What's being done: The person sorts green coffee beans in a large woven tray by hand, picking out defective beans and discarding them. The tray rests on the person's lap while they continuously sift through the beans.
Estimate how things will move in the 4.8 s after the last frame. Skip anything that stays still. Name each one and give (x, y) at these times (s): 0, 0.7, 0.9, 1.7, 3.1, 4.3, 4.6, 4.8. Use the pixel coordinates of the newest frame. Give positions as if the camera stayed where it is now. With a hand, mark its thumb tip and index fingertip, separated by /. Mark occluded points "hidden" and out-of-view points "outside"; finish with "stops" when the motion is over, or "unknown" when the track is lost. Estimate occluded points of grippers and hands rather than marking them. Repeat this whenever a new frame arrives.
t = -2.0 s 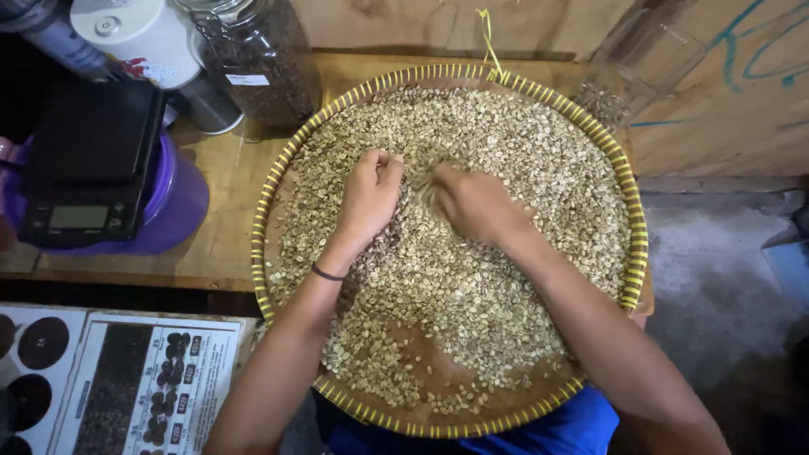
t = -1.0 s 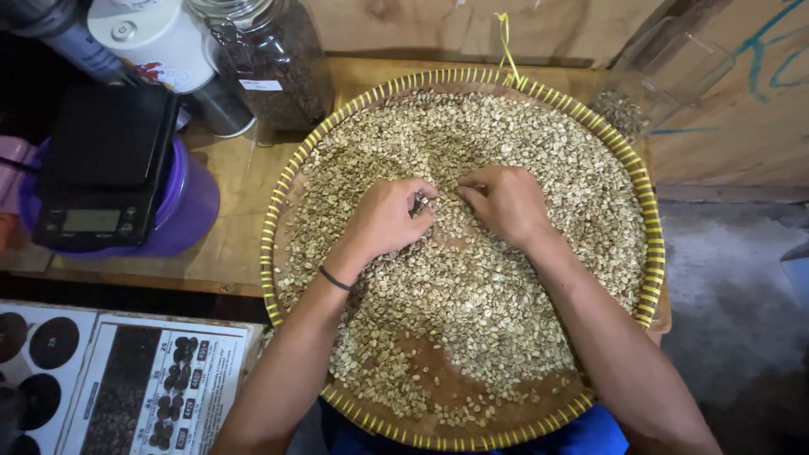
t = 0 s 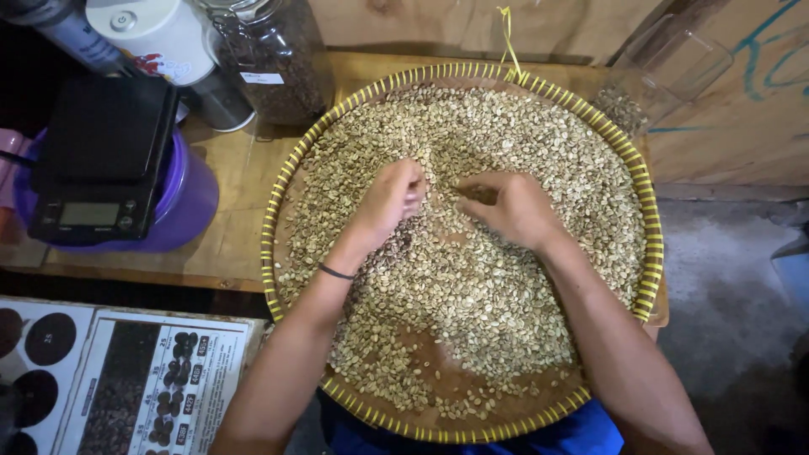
left hand: (415, 170)/(412, 188) (427, 184)/(434, 197) (432, 195)/(444, 200) (415, 243)/(413, 231) (404, 241)/(404, 246) (432, 211)/(433, 215) (440, 209)/(440, 207) (379, 172)/(371, 153)
right hand: (458, 214)/(452, 198) (462, 223)/(460, 217) (443, 254)/(440, 249) (480, 213)/(478, 213) (445, 234)/(438, 225) (451, 214)/(448, 198) (444, 166)/(449, 133) (423, 195)/(416, 173)

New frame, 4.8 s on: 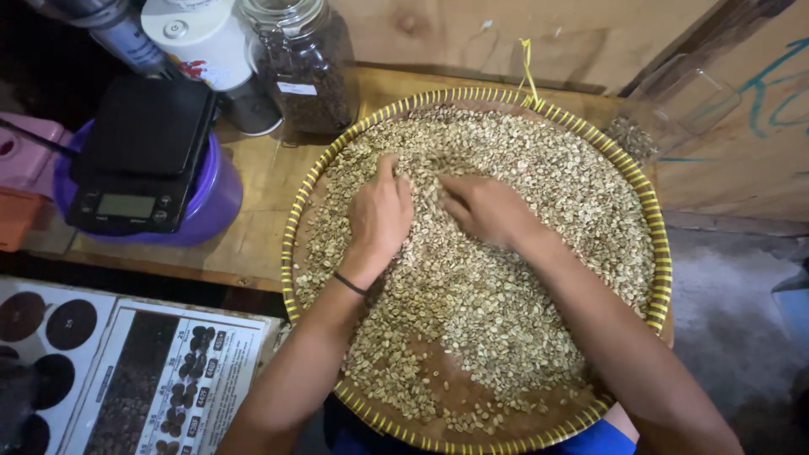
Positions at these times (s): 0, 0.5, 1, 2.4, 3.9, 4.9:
left hand: (404, 184)/(398, 166) (452, 222)/(449, 219) (419, 205)/(423, 200) (431, 184)/(437, 192) (440, 197)/(438, 205) (440, 231)/(438, 240)
right hand: (444, 208)/(438, 187) (501, 209)/(497, 199) (490, 227)/(488, 217) (501, 196)/(496, 199) (482, 222)/(484, 217) (477, 253)/(473, 252)

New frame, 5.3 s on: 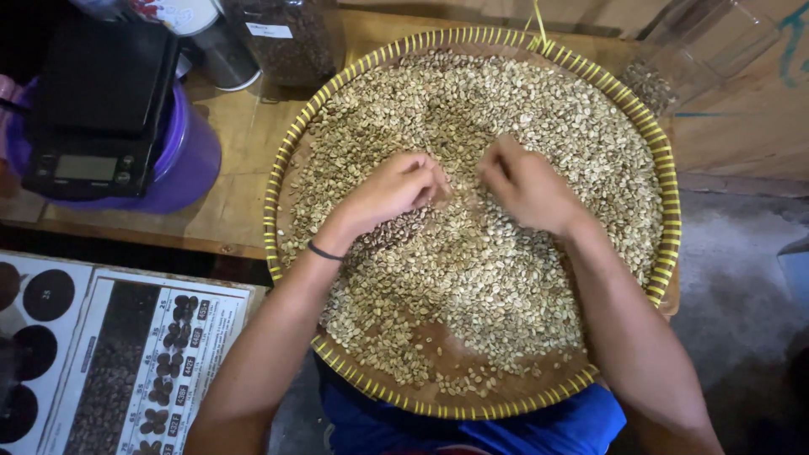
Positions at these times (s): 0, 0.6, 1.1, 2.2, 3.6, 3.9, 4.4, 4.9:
left hand: (431, 182)/(443, 192) (444, 204)/(444, 208) (428, 171)/(435, 169) (436, 187)/(435, 188) (452, 177)/(453, 181) (439, 183)/(440, 184) (435, 177)/(443, 175) (436, 187)/(433, 189)
right hand: (482, 179)/(484, 176) (502, 175)/(499, 209) (486, 236)/(483, 220) (493, 191)/(486, 178) (534, 129)/(523, 120) (505, 151)/(497, 144) (493, 198)/(502, 197) (495, 155)/(477, 166)

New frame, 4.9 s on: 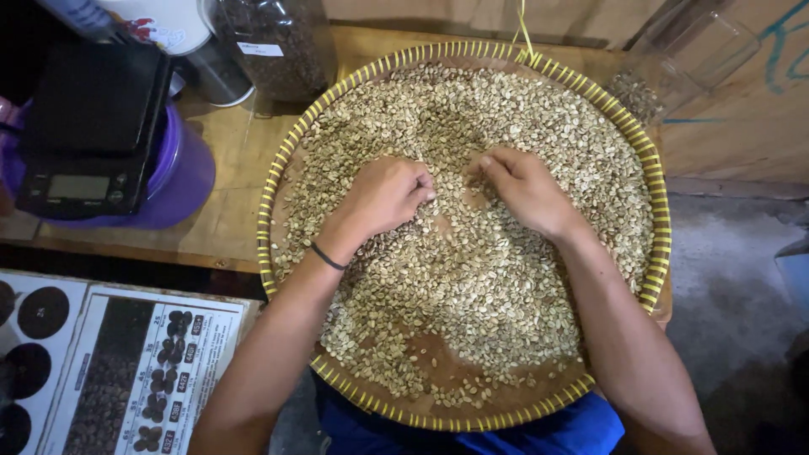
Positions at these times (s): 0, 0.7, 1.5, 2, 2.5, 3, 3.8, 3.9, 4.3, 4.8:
left hand: (425, 198)/(423, 199) (405, 171)/(416, 174) (430, 197)/(431, 199) (419, 157)/(420, 170) (445, 217)/(450, 217) (419, 159)/(422, 174) (421, 215)/(420, 218) (418, 202)/(417, 205) (413, 232)/(412, 229) (421, 194)/(420, 201)
right hand: (482, 166)/(464, 177) (432, 214)/(434, 208) (481, 179)/(455, 190) (470, 197)/(470, 192) (472, 187)/(460, 169) (472, 201)/(464, 191) (471, 194)/(473, 189) (473, 197)/(466, 189) (438, 232)/(430, 224) (440, 236)/(440, 240)

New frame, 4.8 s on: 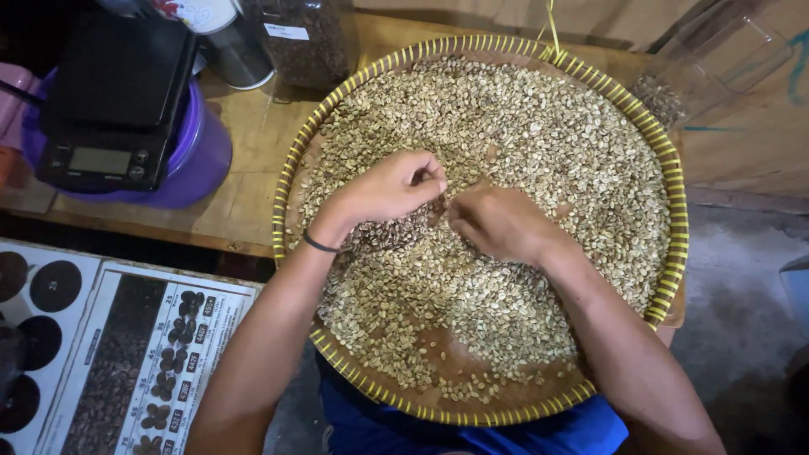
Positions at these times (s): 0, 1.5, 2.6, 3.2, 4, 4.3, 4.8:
handful of defective coffee beans: hidden (480, 221) hidden (477, 193) (474, 204) (463, 271) hidden
left hand: (442, 185)/(440, 193) (432, 237)/(427, 233) (439, 245)/(439, 240) (450, 153)/(474, 176) (540, 216)/(523, 164) (444, 224)/(423, 185) (432, 316)/(402, 264)
right hand: (457, 229)/(457, 233) (460, 240)/(449, 233) (487, 197)/(484, 195) (492, 167)/(476, 168) (502, 192)/(478, 158) (436, 249)/(447, 272) (537, 92)/(545, 114)

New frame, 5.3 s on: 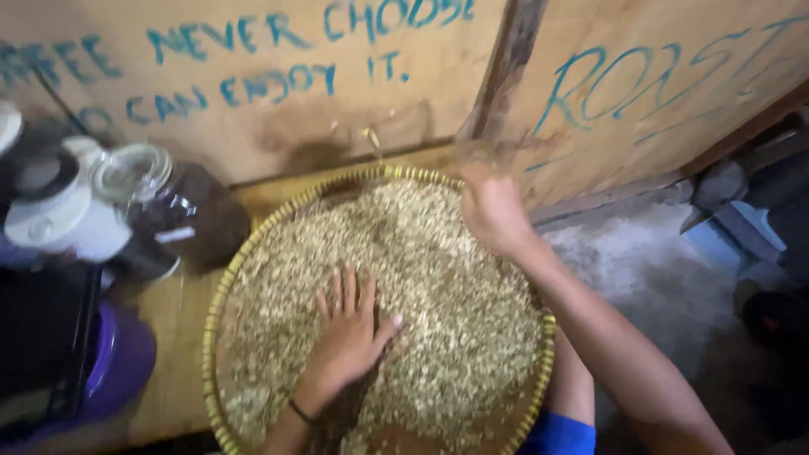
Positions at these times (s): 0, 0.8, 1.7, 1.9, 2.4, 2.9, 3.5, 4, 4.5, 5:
left hand: (399, 314)/(370, 268) (371, 221)/(358, 194) (421, 210)/(432, 201) (425, 211)/(435, 202) (439, 217)/(443, 212) (440, 209)/(435, 208) (452, 226)/(458, 219) (449, 231)/(456, 213) (453, 233)/(456, 216) (441, 200)/(452, 197)
right hand: (473, 188)/(453, 171) (357, 307)/(376, 241) (458, 190)/(453, 179) (454, 188)/(451, 179) (469, 184)/(470, 181) (473, 197)/(469, 191) (473, 205)/(479, 202) (478, 214)/(483, 208) (475, 210)/(481, 208) (444, 218)/(437, 210)

